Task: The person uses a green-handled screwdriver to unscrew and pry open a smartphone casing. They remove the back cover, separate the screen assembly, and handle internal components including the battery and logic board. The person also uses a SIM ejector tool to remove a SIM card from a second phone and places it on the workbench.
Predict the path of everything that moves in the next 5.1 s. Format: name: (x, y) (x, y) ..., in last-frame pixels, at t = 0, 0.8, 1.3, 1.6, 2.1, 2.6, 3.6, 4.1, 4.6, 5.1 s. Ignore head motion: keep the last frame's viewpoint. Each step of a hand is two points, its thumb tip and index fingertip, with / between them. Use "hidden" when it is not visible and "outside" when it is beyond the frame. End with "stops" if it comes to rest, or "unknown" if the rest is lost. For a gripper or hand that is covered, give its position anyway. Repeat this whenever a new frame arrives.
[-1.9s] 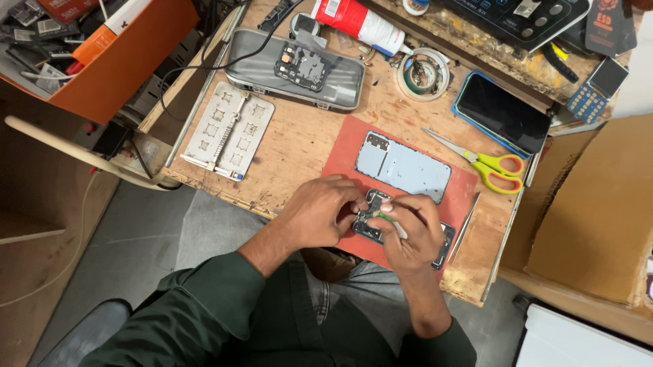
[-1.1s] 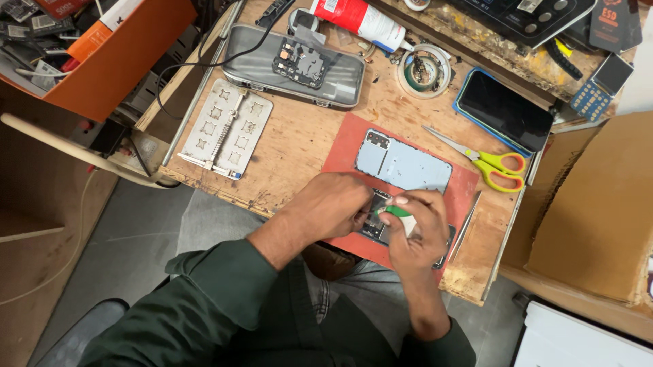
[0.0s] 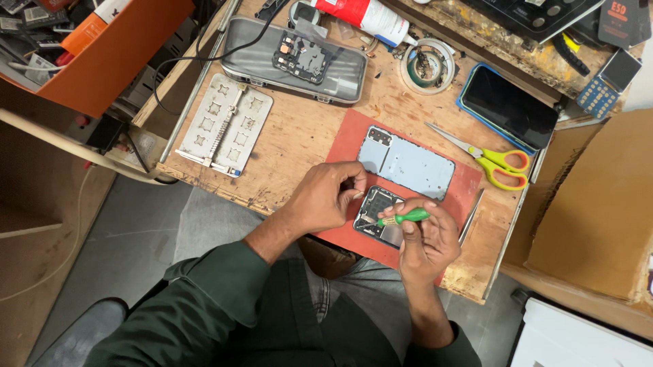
green-handled screwdriver: (394, 219) (380, 228) (371, 234) (318, 270) hidden hidden (379, 258) (392, 228) (383, 228) (374, 228)
left hand: (353, 193)/(354, 188) (379, 175)/(380, 164) (376, 169)/(386, 160) (346, 207)/(356, 206) (332, 205)/(340, 195) (328, 206)/(342, 192) (327, 209)/(344, 199) (341, 223)/(351, 207) (341, 223)/(350, 207) (346, 229)/(347, 223)
right hand: (406, 220)/(426, 201) (378, 226)/(373, 223) (378, 232)/(375, 220) (373, 233)/(371, 240) (330, 283)/(330, 266) (318, 286)/(331, 279) (376, 260)/(435, 233) (392, 227)/(428, 207) (380, 224)/(408, 203) (386, 233)/(389, 212)

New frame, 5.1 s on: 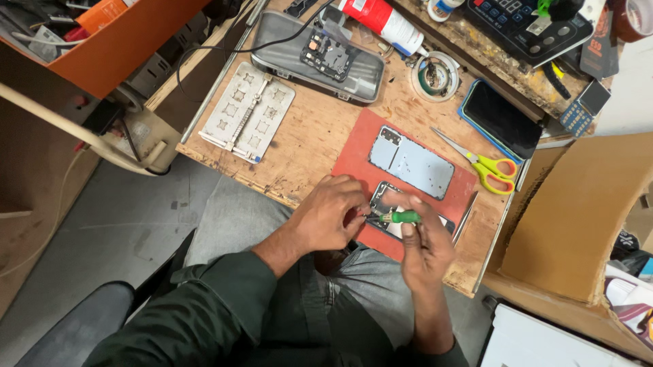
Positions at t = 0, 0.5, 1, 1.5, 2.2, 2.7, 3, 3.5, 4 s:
green-handled screwdriver: (391, 217) (391, 218) (452, 205) (448, 207) (445, 208) (445, 208) (443, 208) (455, 208) (418, 365)
left hand: (359, 221)/(360, 214) (363, 225)/(359, 220) (350, 230)/(360, 219) (355, 232)/(361, 223) (351, 228)/(362, 216) (350, 228)/(359, 219) (365, 227)/(364, 223) (373, 190)/(378, 184) (399, 162)/(406, 154)
right hand: (400, 222)/(407, 202) (390, 223)/(411, 201) (462, 205)/(496, 184) (459, 205)/(486, 186) (456, 206)/(484, 186) (456, 206)/(483, 187) (454, 207)/(483, 188) (466, 211)/(496, 185) (416, 354)/(389, 342)

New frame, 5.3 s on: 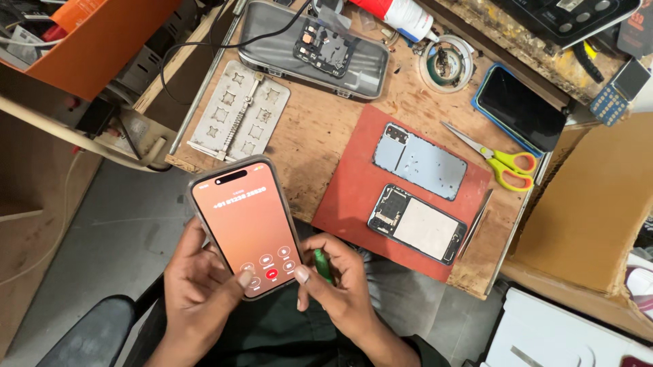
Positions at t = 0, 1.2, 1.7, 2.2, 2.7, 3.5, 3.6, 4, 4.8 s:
green-handled screwdriver: (322, 267) (375, 281) (517, 236) (507, 225) (501, 231) stops
opened blue smartphone without back cover: (416, 224) (416, 224) (421, 227) (417, 230) (412, 227) (409, 234) (410, 239) (426, 237) (387, 184)
smartphone with pink call screen: (246, 227) (312, 164) stops
left hand: (246, 268)/(226, 206) (311, 164)/(286, 134) (388, 248)/(402, 183) (388, 237)/(393, 191) (380, 237)/(393, 186) (379, 245)/(392, 200) (381, 247)/(401, 206) (434, 276)/(457, 214) (426, 220)/(411, 172)
right hand: (299, 268)/(295, 256) (350, 283)/(348, 259) (499, 237)/(523, 207) (489, 225)/(505, 209) (409, 238)/(402, 223) (419, 250)/(440, 207) (420, 251)/(437, 222) (459, 251)/(458, 242) (416, 247)/(417, 232)

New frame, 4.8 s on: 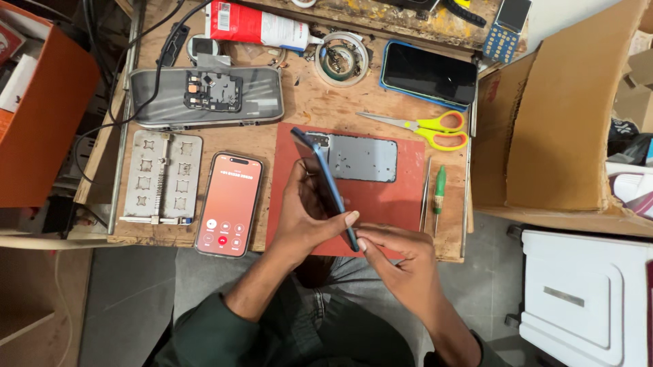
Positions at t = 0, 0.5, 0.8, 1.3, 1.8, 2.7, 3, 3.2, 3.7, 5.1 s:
opened blue smartphone without back cover: (325, 189) (299, 198) (298, 198) (299, 198) (299, 205) (212, 200) (199, 199) (176, 197) (165, 205) (232, 205)
smartphone with pink call screen: (230, 204) (230, 204) (230, 204) (230, 204) (230, 204) (243, 188) (222, 190) (214, 208) (230, 201) outside
left hand: (355, 215)/(329, 174) (323, 226)/(306, 177) (324, 226)/(308, 180) (326, 227)/(309, 177) (329, 218)/(298, 185) (243, 219)/(211, 184) (229, 218)/(200, 181) (200, 213)/(182, 171) (191, 224)/(175, 176) (244, 225)/(248, 175)
right hand: (362, 242)/(358, 227) (329, 252)/(326, 236) (330, 252)/(327, 236) (330, 253)/(329, 241) (341, 245)/(343, 234) (244, 194)/(255, 162) (231, 193)/(242, 153) (217, 197)/(236, 154) (246, 180)/(242, 141) outside

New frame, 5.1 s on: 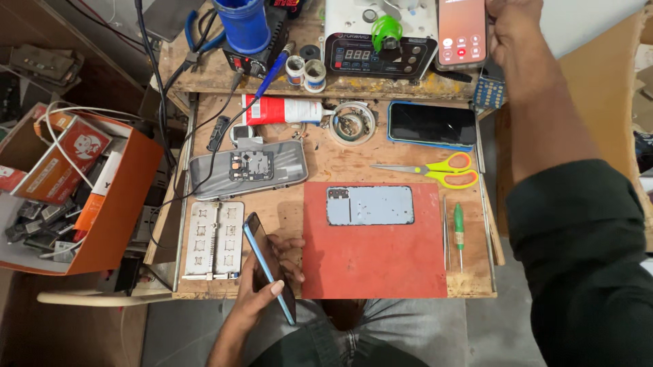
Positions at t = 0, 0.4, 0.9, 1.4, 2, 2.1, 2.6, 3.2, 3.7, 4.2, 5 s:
opened blue smartphone without back cover: (269, 267) (271, 269) (284, 268) (314, 228) (318, 233) (318, 232) (320, 233) (322, 231) (317, 234) (317, 237) (306, 244)
smartphone with pink call screen: (462, 25) (457, 26) (459, 57) stops
left hand: (280, 284)/(282, 238) (281, 288)/(282, 242) (306, 278)/(287, 238) (341, 237)/(307, 217) (346, 245)/(312, 213) (346, 246)/(313, 214) (348, 248)/(313, 216) (351, 246)/(309, 215) (348, 250)/(306, 217) (345, 260)/(313, 219) (333, 255)/(300, 228)
right hand: outside outside/(472, 12) (514, 67)/(506, 73) (357, 272)/(351, 262) (353, 275)/(348, 273) (353, 276)/(348, 273) (352, 277)/(349, 274) (352, 274)/(349, 275) (354, 276)/(348, 271) (349, 284)/(346, 281) (353, 289)/(340, 265)

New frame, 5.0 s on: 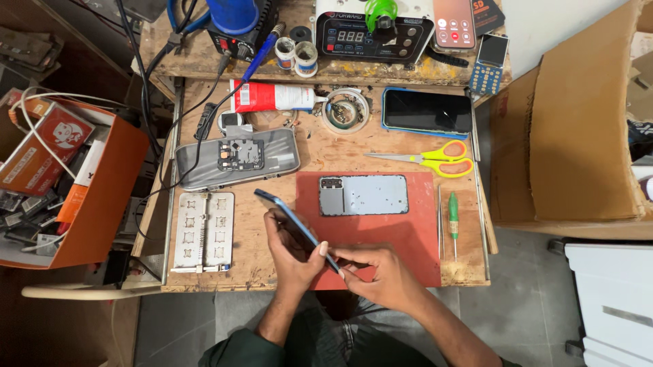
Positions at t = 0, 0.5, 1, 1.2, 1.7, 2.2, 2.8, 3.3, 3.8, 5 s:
opened blue smartphone without back cover: (299, 230) (311, 230) (318, 228) (317, 228) (314, 227) (308, 227) (311, 228) (312, 228) (316, 228) (298, 227)
left hand: (326, 240)/(292, 214) (338, 248)/(304, 209) (347, 250)/(312, 209) (344, 249)/(312, 209) (343, 243)/(303, 210) (341, 240)/(298, 211) (339, 246)/(302, 210) (342, 247)/(301, 208) (346, 248)/(307, 208) (322, 232)/(295, 213)
right hand: (347, 274)/(334, 251) (350, 278)/(344, 270) (351, 277)/(348, 275) (349, 275)/(346, 271) (348, 270)/(352, 270) (354, 261)/(345, 249) (350, 270)/(343, 264) (354, 274)/(346, 268) (353, 274)/(348, 270) (436, 241)/(443, 241)

